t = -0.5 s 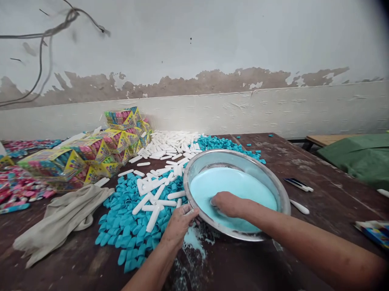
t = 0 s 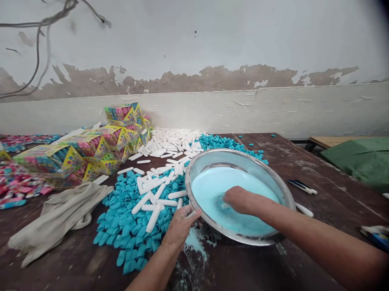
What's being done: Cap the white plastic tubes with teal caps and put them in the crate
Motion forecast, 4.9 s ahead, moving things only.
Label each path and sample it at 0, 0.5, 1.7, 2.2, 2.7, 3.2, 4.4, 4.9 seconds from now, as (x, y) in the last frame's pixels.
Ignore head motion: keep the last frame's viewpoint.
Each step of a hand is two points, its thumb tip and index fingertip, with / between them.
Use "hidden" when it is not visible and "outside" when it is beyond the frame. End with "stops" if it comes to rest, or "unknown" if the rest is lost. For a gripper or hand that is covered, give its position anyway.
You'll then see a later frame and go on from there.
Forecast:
white plastic tube: (226, 205) (223, 203) (226, 195) (211, 208) (139, 254) (136, 259) (143, 262) (167, 266)
teal cap: hidden hidden hidden hidden hidden hidden (159, 252) (174, 254)
left hand: (202, 209)/(200, 219) (201, 208)/(200, 220) (228, 194)/(229, 197) (211, 207)/(218, 197) (139, 242)/(143, 242) (136, 252)/(140, 249) (144, 258)/(149, 251) (173, 269)/(170, 275)
right hand: (229, 204)/(230, 211) (228, 205)/(225, 207) (243, 201)/(233, 179) (236, 212)/(227, 195) (181, 237)/(177, 243) (174, 237)/(165, 232) (162, 241)/(158, 238) (171, 257)/(177, 255)

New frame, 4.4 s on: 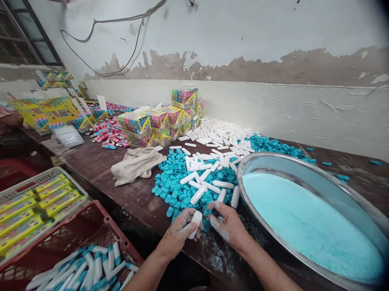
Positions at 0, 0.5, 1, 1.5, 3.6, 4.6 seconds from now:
white plastic tube: (194, 225) (212, 239) (224, 240) (220, 240) hidden hidden
teal cap: (207, 224) (224, 234) (231, 236) (229, 238) hidden hidden
white plastic tube: (198, 195) (198, 195) (198, 195) (198, 195) (198, 195) (241, 227)
left hand: (198, 222)/(200, 219) (220, 245)/(215, 248) (223, 244)/(223, 241) (223, 242)/(221, 240) (136, 243)/(136, 228) (241, 243)/(240, 230)
right hand: (210, 217)/(207, 213) (223, 235)/(226, 236) (233, 239)/(236, 237) (232, 241)/(238, 247) (224, 247)/(222, 245) (266, 242)/(250, 225)

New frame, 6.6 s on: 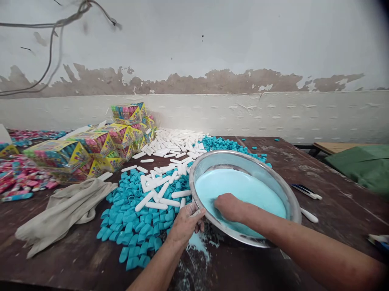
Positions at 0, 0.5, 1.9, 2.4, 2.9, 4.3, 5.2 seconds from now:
white plastic tube: hidden (233, 199) (206, 189) (139, 242) (131, 251) (145, 274) (157, 280)
teal cap: hidden hidden hidden hidden hidden (152, 259) (164, 273)
left hand: (209, 206)/(203, 214) (222, 205)/(218, 196) (214, 198)/(214, 190) (137, 239)/(141, 236) (127, 247)/(133, 245) (144, 276)/(147, 282) outside/(154, 284)
right hand: (222, 210)/(223, 213) (241, 207)/(235, 208) (220, 204)/(216, 197) (174, 246)/(168, 250) (159, 246)/(157, 240) (158, 256)/(156, 256) (167, 282)/(165, 281)

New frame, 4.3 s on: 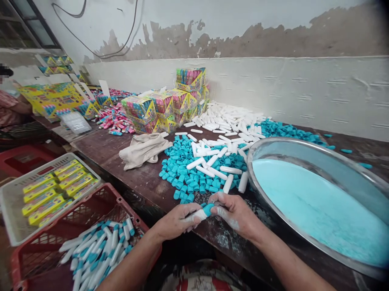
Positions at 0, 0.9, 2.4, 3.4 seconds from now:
white plastic tube: (198, 216) (202, 225) (170, 248) hidden
teal cap: (208, 209) (210, 223) (180, 242) hidden
white plastic tube: (228, 184) (228, 184) (228, 184) (229, 203)
left hand: (203, 217)/(201, 222) (198, 230)/(199, 226) (175, 247)/(171, 248) (238, 211)/(236, 205)
right hand: (213, 210)/(212, 209) (214, 231)/(213, 229) (187, 243)/(189, 239) (247, 215)/(235, 205)

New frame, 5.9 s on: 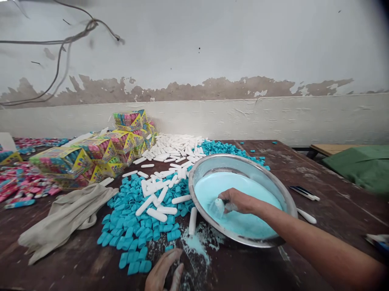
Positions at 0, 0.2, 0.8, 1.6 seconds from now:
white plastic tube: (219, 205) (230, 203) (236, 200) (195, 204)
left hand: (181, 260)/(183, 248) (210, 221)/(212, 211) (235, 200)/(236, 200) (199, 207)/(200, 204)
right hand: (227, 212)/(224, 211) (236, 210)/(234, 211) (249, 213)/(230, 190) (243, 224)/(236, 220)

